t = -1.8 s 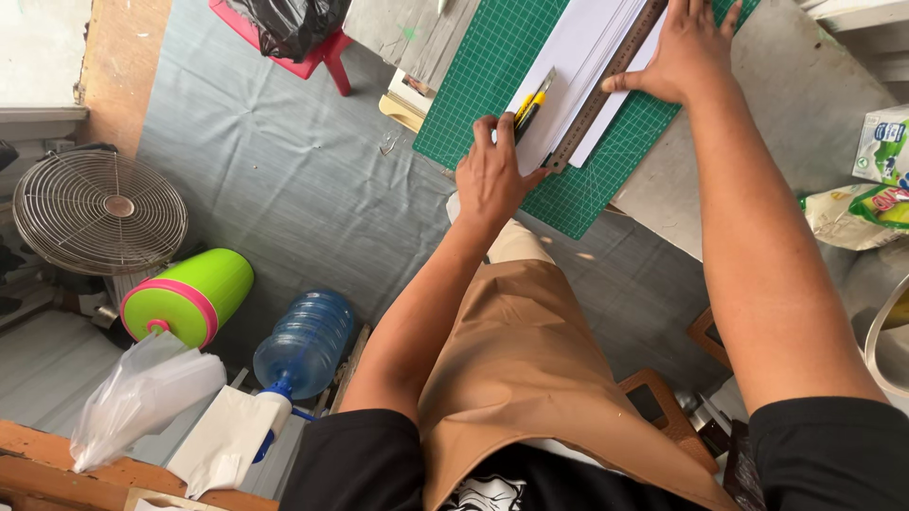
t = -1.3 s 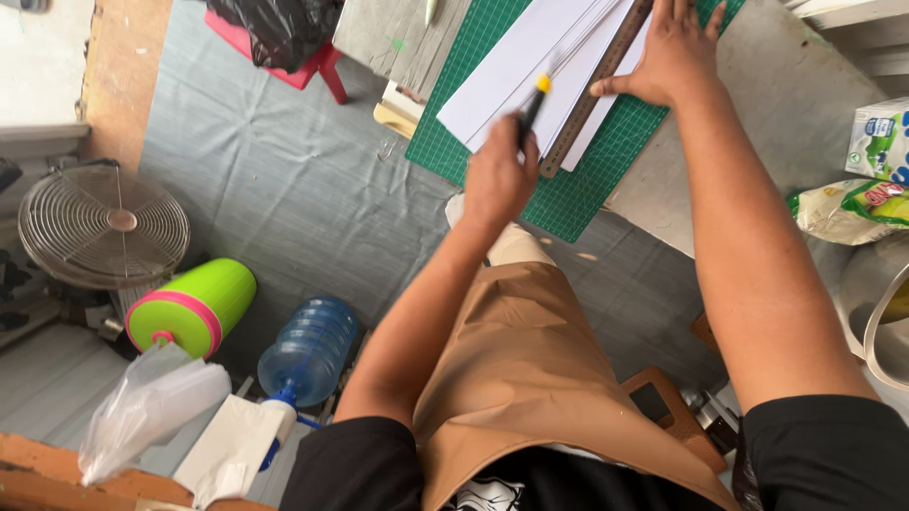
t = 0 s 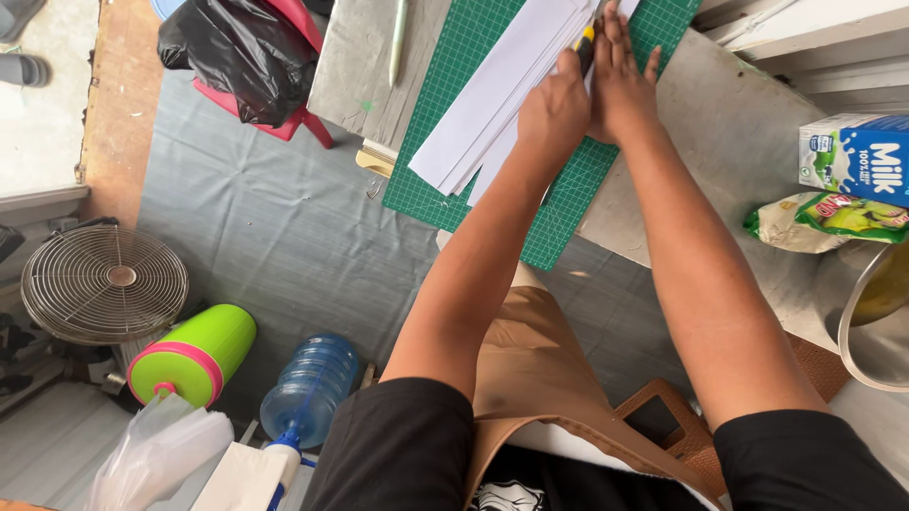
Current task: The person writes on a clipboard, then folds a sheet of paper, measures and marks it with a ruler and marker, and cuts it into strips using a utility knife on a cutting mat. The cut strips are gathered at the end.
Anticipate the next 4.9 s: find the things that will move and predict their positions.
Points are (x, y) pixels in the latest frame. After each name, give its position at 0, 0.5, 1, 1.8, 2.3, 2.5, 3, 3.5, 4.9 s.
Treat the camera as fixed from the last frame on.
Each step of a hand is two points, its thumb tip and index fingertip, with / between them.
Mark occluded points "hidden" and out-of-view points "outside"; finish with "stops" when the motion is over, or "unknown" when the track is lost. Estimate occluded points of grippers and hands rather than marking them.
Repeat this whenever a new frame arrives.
yellow and black utility knife: (587, 40) (545, 131) (497, 224) (591, 10) (585, 39) (582, 49) (515, 195) (492, 225) (523, 185)
metal ruler: hidden (573, 87) (556, 123) hidden hidden hidden (561, 125) (557, 130) (567, 116)
white paper sheets: (518, 142) (535, 122) (539, 132) (551, 159) (554, 166) (498, 163) (541, 136) (539, 137) (547, 128)
left hand: (573, 77)/(566, 70) (532, 169)/(526, 154) (487, 263)/(480, 247) (593, 41)/(575, 35) (588, 48)/(579, 41) (568, 82)/(564, 75) (504, 233)/(500, 219) (488, 258)/(477, 251) (512, 219)/(507, 208)
right hand: (570, 111)/(603, 15) (557, 130)/(599, 24) (556, 128)/(608, 30) (553, 125)/(598, 16) (553, 117)/(599, 17) (562, 112)/(603, 13) (558, 131)/(611, 34) (560, 128)/(609, 34) (562, 130)/(616, 25)

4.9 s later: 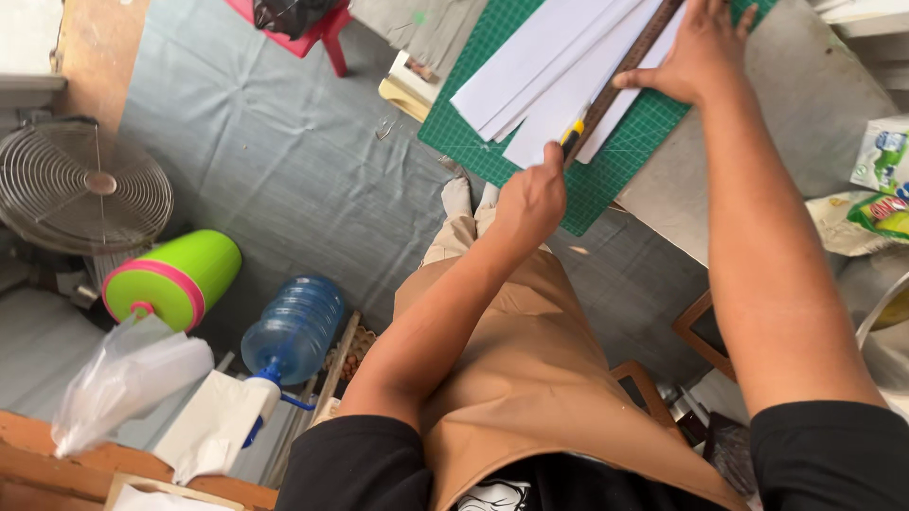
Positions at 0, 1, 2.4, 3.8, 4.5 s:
yellow and black utility knife: (572, 138) outside (537, 181) outside outside
metal ruler: (626, 71) outside (624, 74) (706, 20) (676, 92)
white paper sheets: (602, 82) (606, 129) (605, 81) (674, 53) (718, 47)
left hand: (554, 174)/(551, 162) (661, 17)/outside (520, 216)/(518, 201) (541, 14)/outside outside
right hand: (619, 87)/outside (626, 73)/outside (620, 87)/outside (645, 74)/(729, 46) (670, 75)/(688, 55)

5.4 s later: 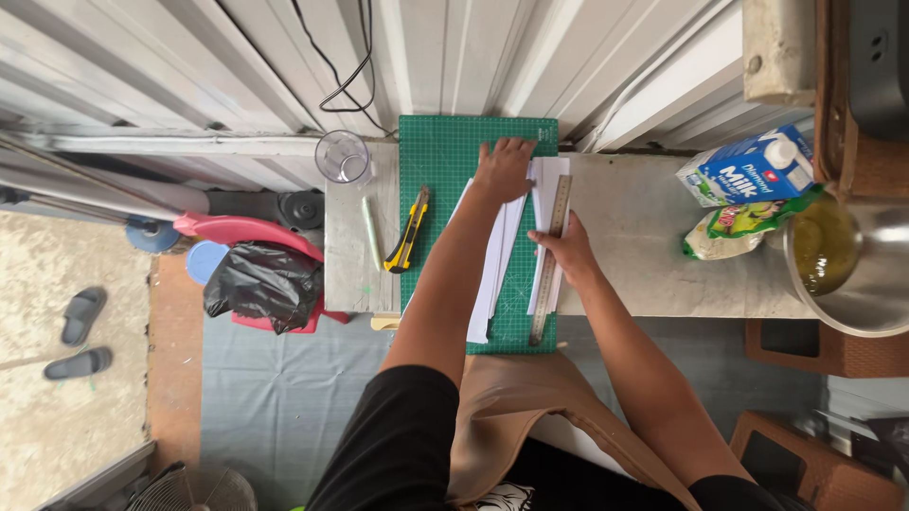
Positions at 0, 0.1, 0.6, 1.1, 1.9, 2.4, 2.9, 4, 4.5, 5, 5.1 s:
metal ruler: (550, 258) (552, 261) (546, 262) (535, 263) (568, 346) (568, 346) (568, 346) (568, 346) hidden hidden hidden
white paper sheets: (548, 227) (548, 225) (544, 201) (559, 120) (572, 193) (604, 251) (600, 244) (577, 248) (512, 236) hidden hidden
pile of white paper strips: (491, 267) (491, 267) (491, 267) (491, 267) (491, 267) (491, 267) (491, 267) (468, 281) (456, 298) hidden hidden
left hand: (532, 187)/(532, 139) (529, 183)/(527, 143) (529, 144)/(531, 124) (548, 106)/(552, 87) (582, 174)/(576, 156) (644, 201)/(626, 184) (614, 165)/(602, 155) (490, 234)/(468, 209) (420, 285)/(384, 274) outside outside
right hand: (530, 233)/(544, 214) (531, 234)/(546, 214) (524, 214)/(537, 197) (512, 219)/(542, 195) (596, 179)/(576, 164) (635, 183)/(617, 170) (628, 194)/(618, 179) (582, 222)/(576, 203) (513, 205)/(501, 170) (243, 439)/(231, 437) outside

